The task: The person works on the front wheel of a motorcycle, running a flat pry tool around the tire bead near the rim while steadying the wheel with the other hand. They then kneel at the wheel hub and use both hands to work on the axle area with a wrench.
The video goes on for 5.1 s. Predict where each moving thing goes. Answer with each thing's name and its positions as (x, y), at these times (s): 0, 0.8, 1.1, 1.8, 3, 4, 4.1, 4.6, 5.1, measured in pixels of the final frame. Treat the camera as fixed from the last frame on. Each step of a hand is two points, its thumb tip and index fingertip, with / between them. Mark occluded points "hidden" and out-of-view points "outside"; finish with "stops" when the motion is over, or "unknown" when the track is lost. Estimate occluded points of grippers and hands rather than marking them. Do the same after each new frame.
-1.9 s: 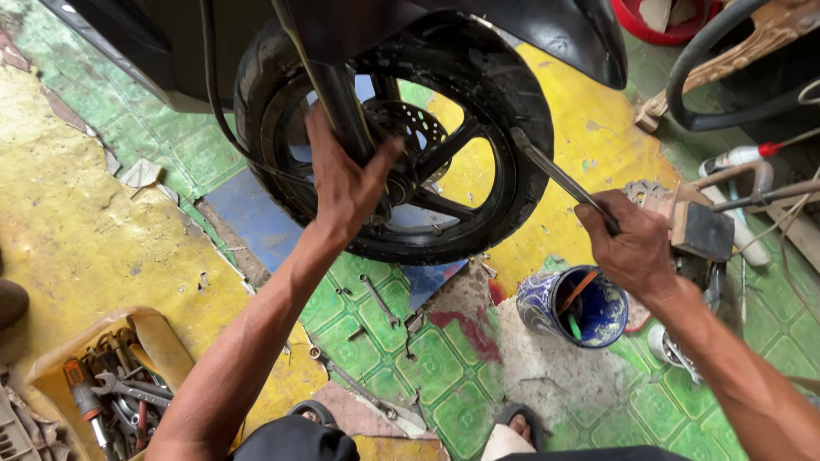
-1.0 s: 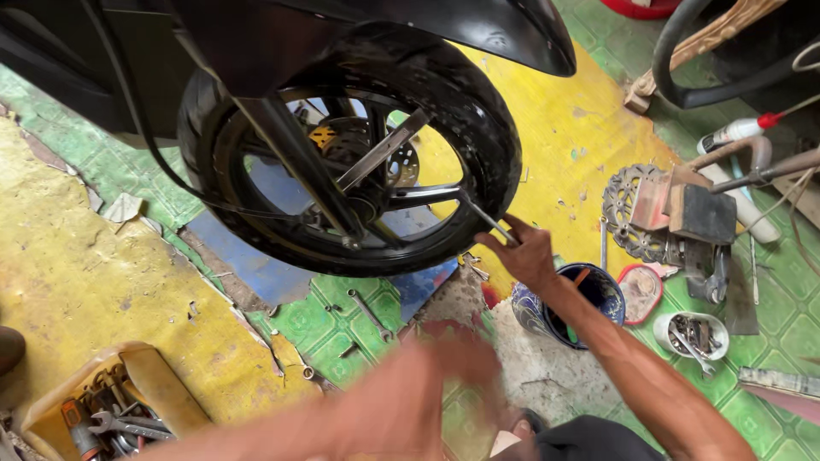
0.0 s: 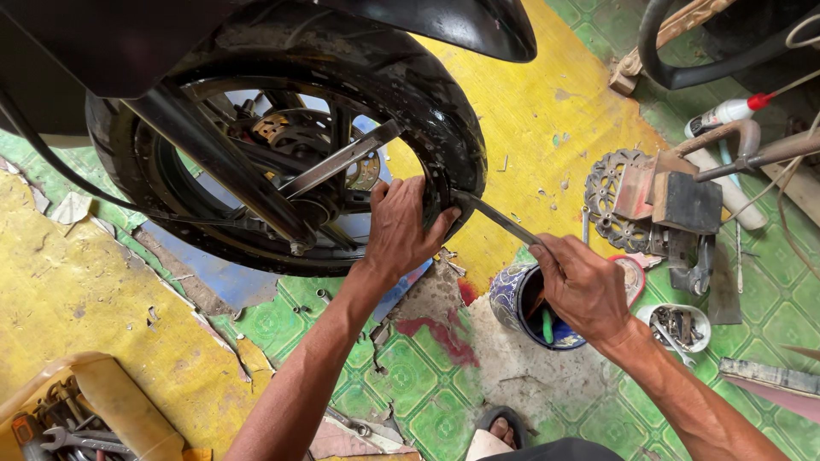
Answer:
flat metal pry tool: (515, 230) (520, 214) (523, 208) (515, 267) (512, 239) (501, 259) (500, 254) (497, 263) (508, 248)
black motorcycle front wheel: (292, 147) (287, 145) (287, 147) (294, 149) (292, 148) (306, 149) (306, 149) (304, 162) (305, 164)
left hand: (457, 212)/(433, 190) (464, 196)/(439, 189) (466, 191)/(441, 182) (463, 207)/(442, 195) (461, 216)/(439, 203) (432, 280)/(426, 246) (374, 290)/(355, 263) (125, 172)/(147, 152) (141, 188)/(158, 164)
right hand: (534, 247)/(539, 237) (542, 223)/(545, 217) (541, 229)/(548, 219) (518, 262)/(506, 267) (523, 254)/(511, 233) (509, 261)/(491, 263) (509, 260)/(491, 264) (505, 269)/(486, 271) (519, 266)/(501, 262)

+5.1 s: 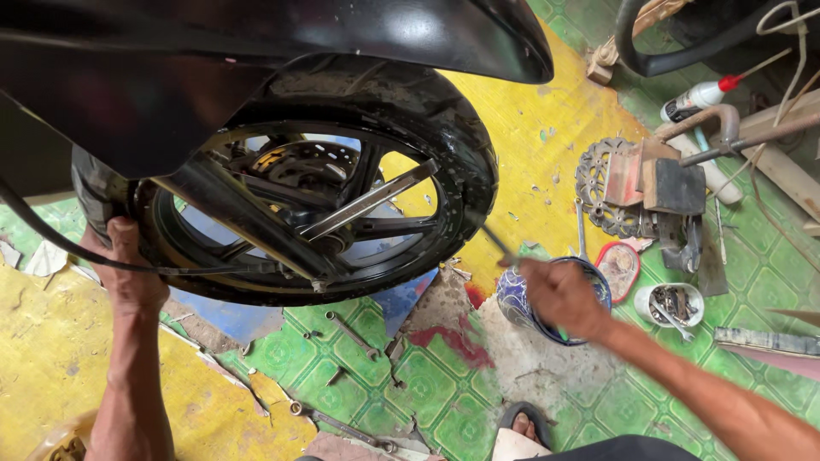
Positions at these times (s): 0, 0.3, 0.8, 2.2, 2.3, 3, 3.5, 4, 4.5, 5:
flat metal pry tool: (507, 252) (523, 223) (497, 253) (446, 227) (455, 222) (467, 208) (466, 226) (467, 226) (472, 269) (486, 257)
black motorcycle front wheel: (292, 186) (294, 185) (299, 192) (317, 173) (319, 166) (336, 158) (336, 164) (335, 167) (331, 167) (342, 163)
left hand: (121, 232)/(134, 202) (144, 228)/(146, 198) (150, 225)/(147, 203) (177, 228)/(172, 194) (172, 217)/(172, 191) (146, 211)/(151, 167) (184, 186)/(168, 150) (180, 199)/(176, 157) (173, 200)/(168, 158) (202, 256)/(206, 225)
right hand: (520, 269)/(501, 266) (546, 231)/(531, 241) (509, 266)/(495, 273) (410, 225)/(408, 255) (422, 227)/(421, 253) (433, 221)/(438, 238) (432, 229)/(432, 261) (442, 219)/(443, 252) (465, 269)/(481, 274) (472, 259)/(474, 266)

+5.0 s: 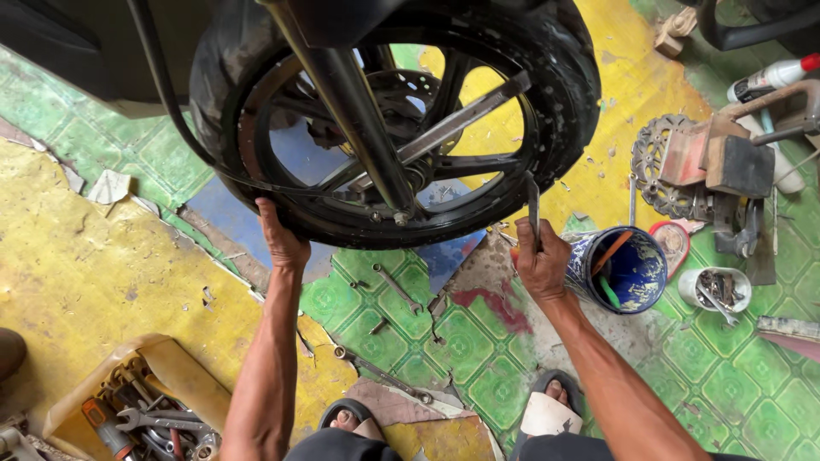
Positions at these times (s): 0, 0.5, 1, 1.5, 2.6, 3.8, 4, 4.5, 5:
flat metal pry tool: (534, 220) (576, 231) (584, 221) (568, 217) (567, 203) (569, 220) (548, 244) (558, 232) (570, 209)
black motorcycle front wheel: (395, 115) (375, 116) (354, 115) (372, 111) (357, 121) (351, 123) (356, 123) (352, 118) (351, 119)
left hand: (258, 194)/(258, 166) (259, 206)/(287, 192) (259, 205)/(285, 177) (477, 244)/(462, 203) (540, 166)/(508, 153) (538, 172)/(504, 160) (542, 170)/(510, 156) (546, 169)/(514, 156) (549, 160)/(515, 154)
right hand: (520, 222)/(520, 229) (592, 254)/(589, 246) (602, 240)/(604, 237) (583, 234)/(587, 236) (570, 211)/(569, 206) (581, 226)/(551, 227) (555, 251)/(550, 266) (582, 246)/(554, 240) (582, 212)/(549, 216)

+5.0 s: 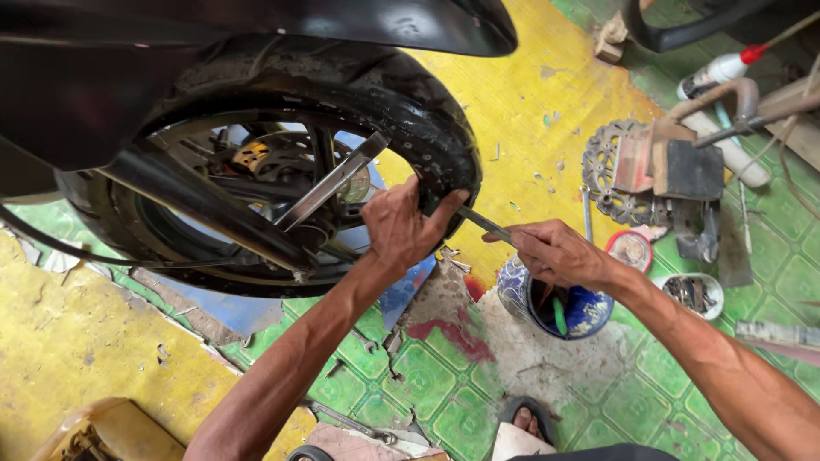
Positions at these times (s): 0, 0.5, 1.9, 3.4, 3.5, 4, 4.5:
flat metal pry tool: (505, 234) (484, 296) (501, 257) (436, 228) (442, 232) (467, 261) (481, 262)
black motorcycle front wheel: (272, 169) (278, 163) (321, 170) (318, 165) (314, 162) (311, 157) (286, 157)
left hand: (467, 192)/(439, 186) (464, 191)/(441, 185) (124, 305)/(110, 282) (146, 234)/(177, 205) (143, 234)/(181, 203) (138, 221)/(163, 223) (421, 268)/(393, 224)
right hand: (514, 237)/(488, 242) (476, 265)/(450, 273) (504, 251)/(493, 280) (416, 224)/(411, 236) (419, 232)/(416, 238) (479, 275)/(487, 263) (494, 277)/(500, 276)

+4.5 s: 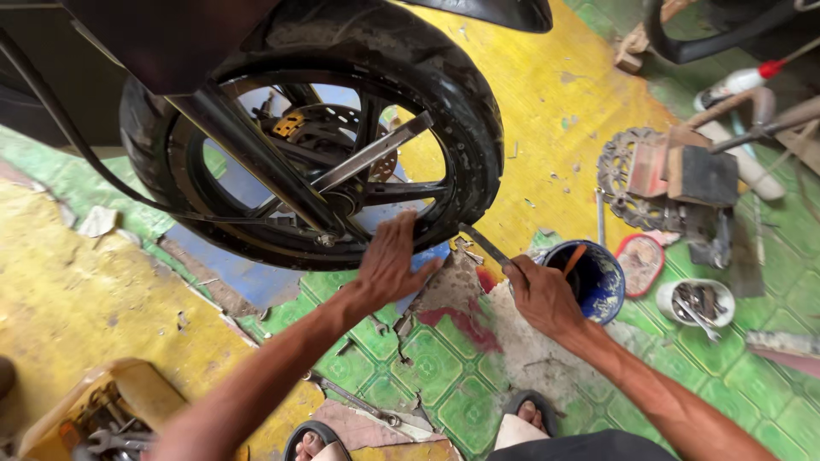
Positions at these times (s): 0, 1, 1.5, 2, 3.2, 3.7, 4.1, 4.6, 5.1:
flat metal pry tool: (495, 254) (487, 254) (479, 252) (494, 264) (498, 239) (496, 283) (502, 280) (517, 283) (455, 244)
black motorcycle front wheel: (314, 143) (306, 148) (305, 148) (305, 147) (301, 148) (309, 151) (323, 144) (342, 151) (334, 149)
left hand: (436, 256)/(412, 212) (456, 231)/(436, 207) (454, 230)/(434, 200) (449, 234)/(431, 203) (465, 219)/(441, 193) (465, 221)/(444, 191) (467, 224)/(441, 189) (133, 207)/(153, 206) (151, 169)/(182, 169)
right hand: (507, 269)/(512, 269) (494, 262)/(495, 264) (489, 260)/(481, 265) (505, 283)/(492, 266) (507, 245)/(487, 241) (494, 265)/(472, 269) (506, 262)/(495, 279) (516, 262)/(492, 275) (451, 230)/(440, 244)

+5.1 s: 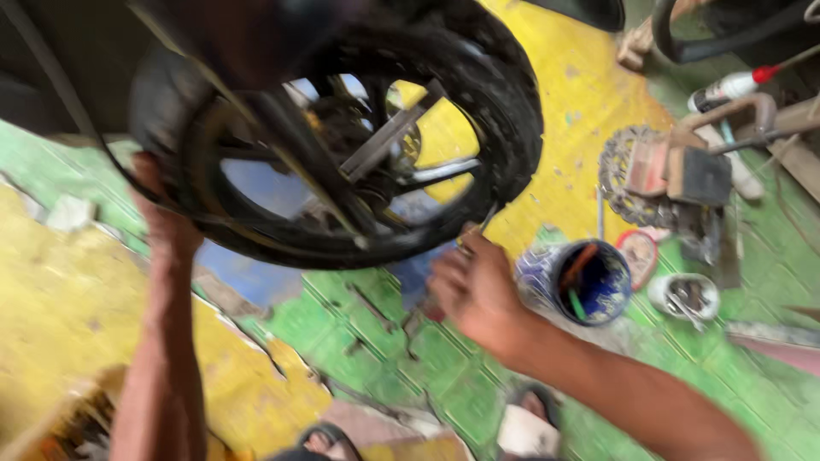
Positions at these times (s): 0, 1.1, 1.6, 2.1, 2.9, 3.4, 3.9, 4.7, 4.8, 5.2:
flat metal pry tool: (471, 237) (524, 214) (513, 224) (509, 218) (521, 249) (530, 246) (493, 258) (419, 230) (419, 234) (432, 250)
black motorcycle front wheel: (340, 133) (332, 128) (319, 133) (302, 132) (316, 132) (333, 127) (327, 124) (338, 130) (337, 130) (341, 124)
left hand: (136, 150)/(169, 151) (120, 132)/(154, 100) (454, 263)/(433, 218) (473, 211)/(449, 189) (475, 214)/(446, 176) (98, 185)/(128, 162) (137, 156)/(170, 133) (149, 142)/(180, 131) (148, 134)/(179, 136) (154, 125)/(179, 143)
right hand: (467, 222)/(456, 236) (534, 233)/(543, 237) (522, 240)/(534, 246) (518, 232)/(528, 232) (539, 249)/(512, 265) (539, 240)/(529, 265) (502, 256)/(484, 280) (399, 226)/(390, 229) (399, 233)/(391, 238) (434, 274)/(446, 263)

